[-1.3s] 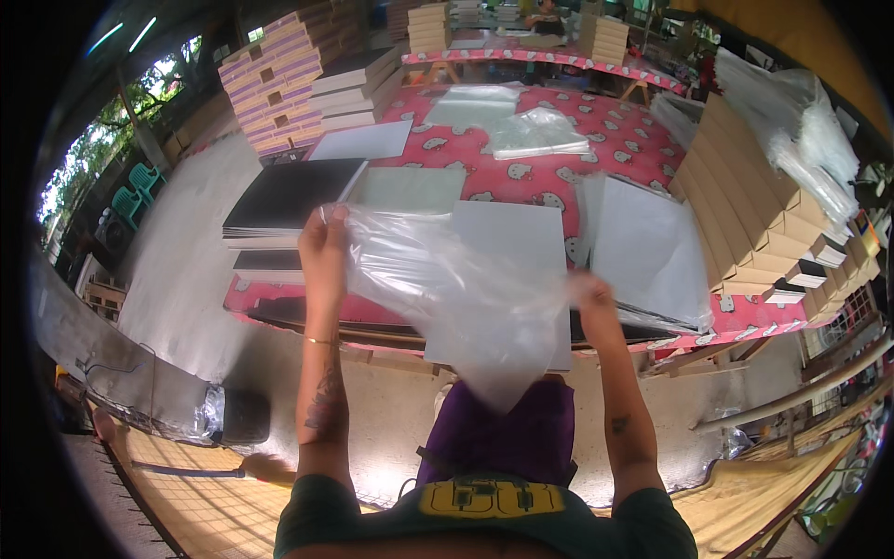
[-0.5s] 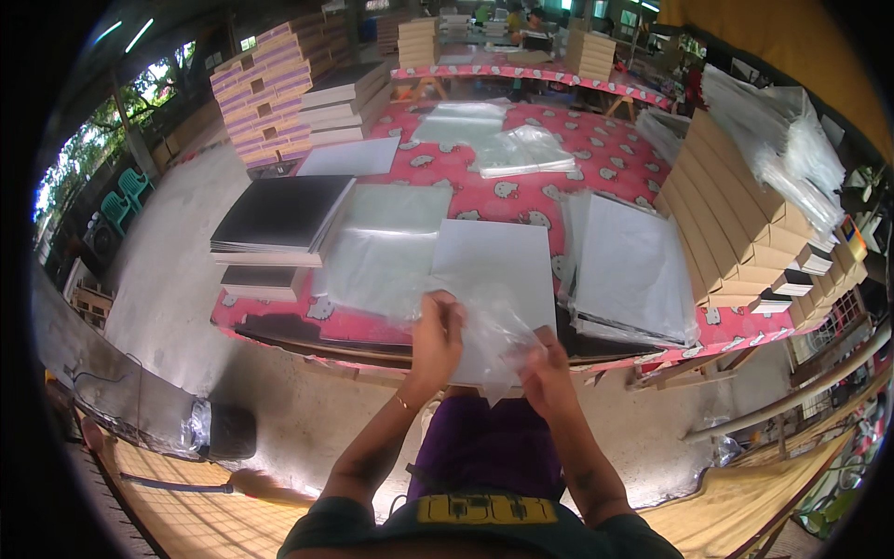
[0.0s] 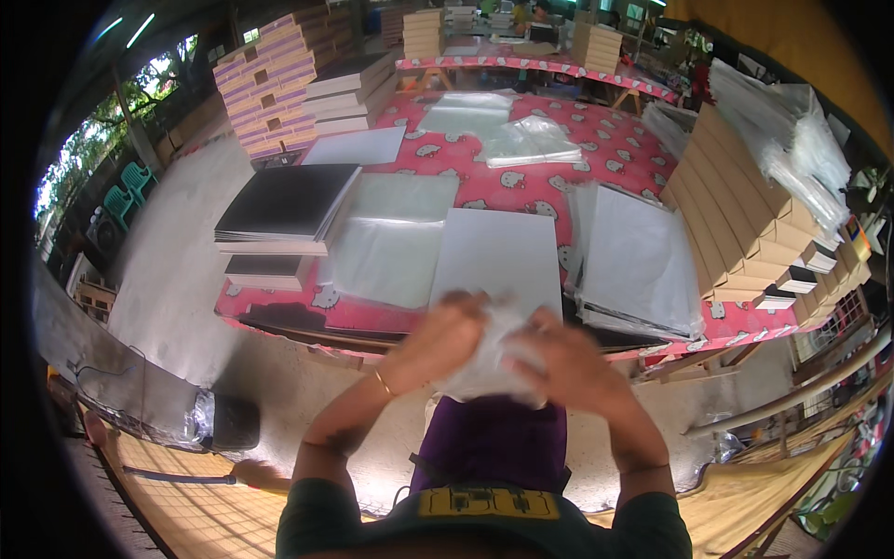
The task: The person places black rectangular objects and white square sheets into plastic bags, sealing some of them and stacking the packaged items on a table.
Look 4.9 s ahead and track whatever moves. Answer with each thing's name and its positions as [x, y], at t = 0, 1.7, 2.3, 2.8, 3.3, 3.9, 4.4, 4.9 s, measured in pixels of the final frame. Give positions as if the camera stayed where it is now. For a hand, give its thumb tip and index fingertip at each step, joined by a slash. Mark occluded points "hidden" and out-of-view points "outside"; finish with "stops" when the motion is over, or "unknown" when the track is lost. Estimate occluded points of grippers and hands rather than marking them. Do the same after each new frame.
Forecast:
clear plastic bag: [492, 352] [499, 330] [512, 389] [490, 384] [505, 391] [527, 184] [605, 194] [637, 257]
white and black board: [497, 279] [497, 279] [497, 279] [494, 296] [499, 315] [530, 187] [608, 195] [644, 258]
left hand: [475, 345]/[474, 336] [428, 308]/[441, 309] [410, 400]/[427, 383] [417, 384]/[424, 358] [415, 398]/[416, 376] [426, 257]/[433, 253] [519, 236]/[520, 242] [437, 268]/[437, 270]
right hand: [525, 364]/[525, 349] [598, 331]/[573, 296] [598, 390]/[579, 373] [570, 391]/[568, 361] [609, 389]/[609, 360] [588, 268]/[579, 264] [660, 270]/[650, 266] [697, 312]/[699, 310]

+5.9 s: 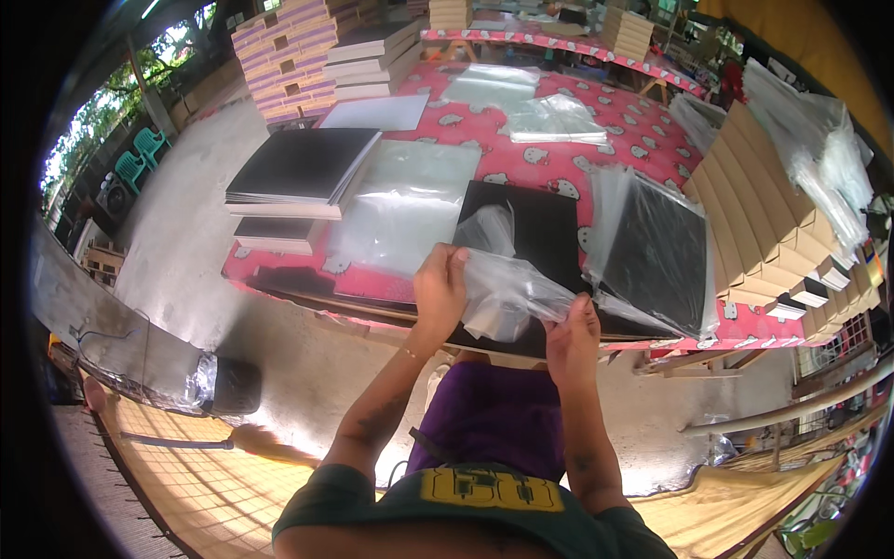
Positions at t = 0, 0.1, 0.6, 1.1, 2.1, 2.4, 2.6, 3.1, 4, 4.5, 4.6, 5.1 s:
clear plastic bag: [506, 279] [521, 295] [522, 328] [580, 347] [551, 378] [517, 365] [503, 367] [520, 361] [554, 180] [665, 245] [663, 245] [674, 255]
white and black board: [520, 259] [520, 259] [520, 259] [520, 259] [520, 259] [520, 259] [521, 266] [529, 299] [555, 183] [667, 247] [666, 248] [677, 257]
left hand: [473, 262]/[468, 265] [480, 274]/[477, 271] [484, 292]/[490, 281] [495, 355]/[497, 342] [442, 368]/[447, 376] [415, 344]/[428, 328] [430, 346]/[432, 322] [391, 338]/[397, 308] [471, 242]/[473, 239] [606, 258]/[607, 258] [610, 271]/[608, 261] [603, 291]/[606, 270]
right hand: [570, 301]/[562, 301] [576, 302]/[570, 294] [569, 314]/[577, 311] [643, 327]/[615, 317] [627, 377]/[593, 367] [595, 399]/[584, 388] [573, 382]/[578, 357] [629, 382]/[630, 357] [610, 274]/[613, 260] [719, 314]/[718, 311] [713, 314]/[717, 309] [697, 327]/[721, 328]

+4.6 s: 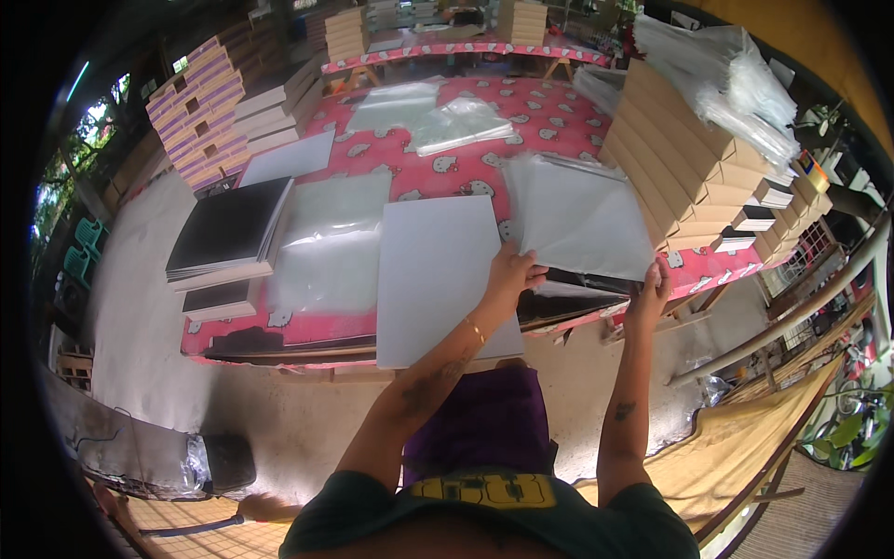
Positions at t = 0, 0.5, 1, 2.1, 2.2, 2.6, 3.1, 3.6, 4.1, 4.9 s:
clear plastic bag: [578, 217] [594, 223] [595, 225] [597, 226] [598, 228] [568, 216] stops
white and black board: [583, 218] [599, 224] [596, 225] [597, 226] [599, 227] [568, 216] stops
clear plastic bag: hidden hidden hidden hidden hidden hidden [323, 262] [416, 321] [542, 264] [728, 345]
clear plastic bag: hidden hidden hidden hidden hidden hidden hidden [347, 332] [228, 247] [305, 263]
left hand: [537, 255]/[534, 246] [536, 276]/[534, 255] [542, 284]/[536, 268] [544, 293]/[532, 279] [548, 294]/[536, 279] [543, 287]/[536, 271] [325, 295]/[320, 286] [415, 303]/[411, 297] [313, 275]/[305, 265] [386, 296]/[383, 278]
right hand: [655, 268]/[658, 261] [643, 284]/[669, 278] [659, 284]/[666, 282] [664, 293]/[667, 285] [663, 286]/[665, 276] [611, 287]/[617, 266] [582, 281]/[586, 267] [470, 296]/[457, 293] [599, 275]/[594, 259] [533, 337]/[519, 320]

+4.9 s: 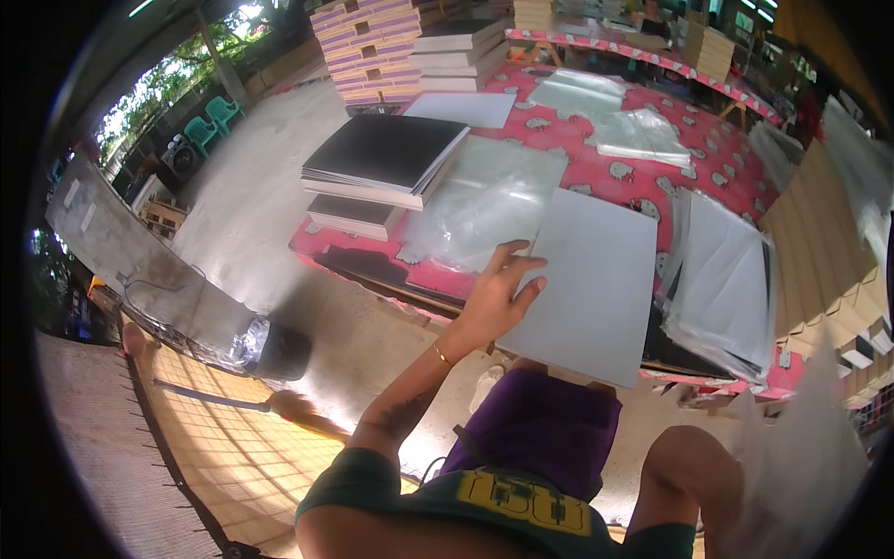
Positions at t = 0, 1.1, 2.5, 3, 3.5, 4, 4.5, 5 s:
white and black board: [587, 282] [587, 282] [587, 282] [587, 282] [587, 282] [587, 282] [587, 300] [593, 314]
clear plastic bag: [796, 468] [719, 352] [612, 314] [622, 375] [588, 351] [558, 371] [561, 388] [579, 388]
clear plastic bag: [468, 217] [483, 203] [490, 217] stops
left hand: [537, 283]/[541, 264] [506, 255]/[503, 229] [529, 288]/[530, 259] [559, 335]/[554, 346] [519, 306]/[526, 317] [472, 339]/[485, 324] [475, 359]/[490, 336] [473, 350]/[481, 332]
right hand: [654, 382]/[648, 360] [686, 314]/[675, 302] [673, 359]/[678, 359] [697, 360]/[676, 362] [678, 370]/[653, 368] [619, 412]/[623, 392] [628, 415]/[643, 385] [661, 413]/[667, 397]

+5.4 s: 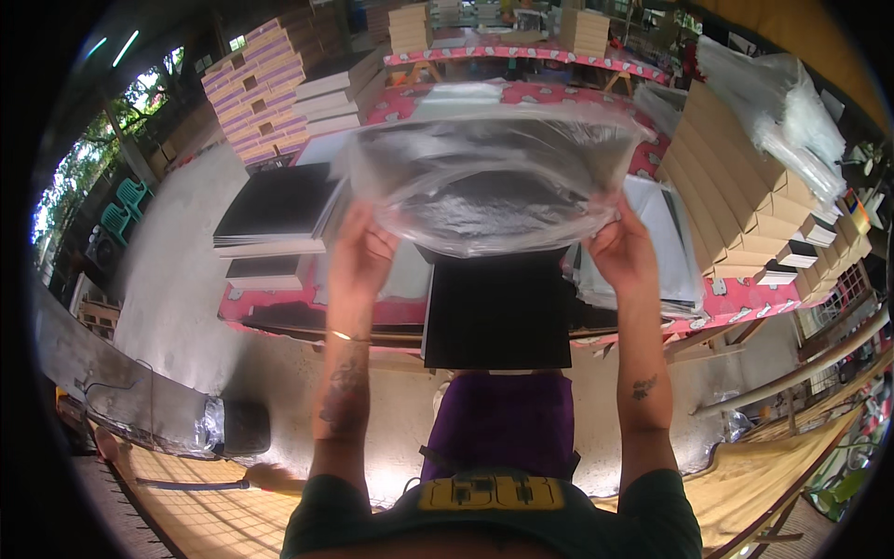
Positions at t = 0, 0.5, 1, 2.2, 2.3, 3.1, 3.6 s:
white and black board: [496, 182] [500, 198] [573, 126] [628, 226] stops
clear plastic bag: [492, 184] [500, 197] [578, 130] [626, 229] stops
clear plastic bag: [387, 241] [387, 241] [387, 241] [498, 281] [498, 287] [602, 265] [525, 287]
clear plastic bag: hidden hidden hidden [456, 283] [449, 285] [354, 259] [358, 260]
left hand: [367, 215]/[372, 198] [420, 246]/[420, 243] [515, 220]/[522, 228] [415, 273]/[415, 254] [409, 269]/[408, 249] [450, 218]/[447, 206] [475, 275]/[482, 268]
right hand: [621, 204]/[606, 188] [570, 254]/[564, 258] [655, 226]/[651, 213] [572, 253]/[560, 253] [576, 251]/[561, 252] [638, 254]/[633, 239] [557, 306]/[556, 279]

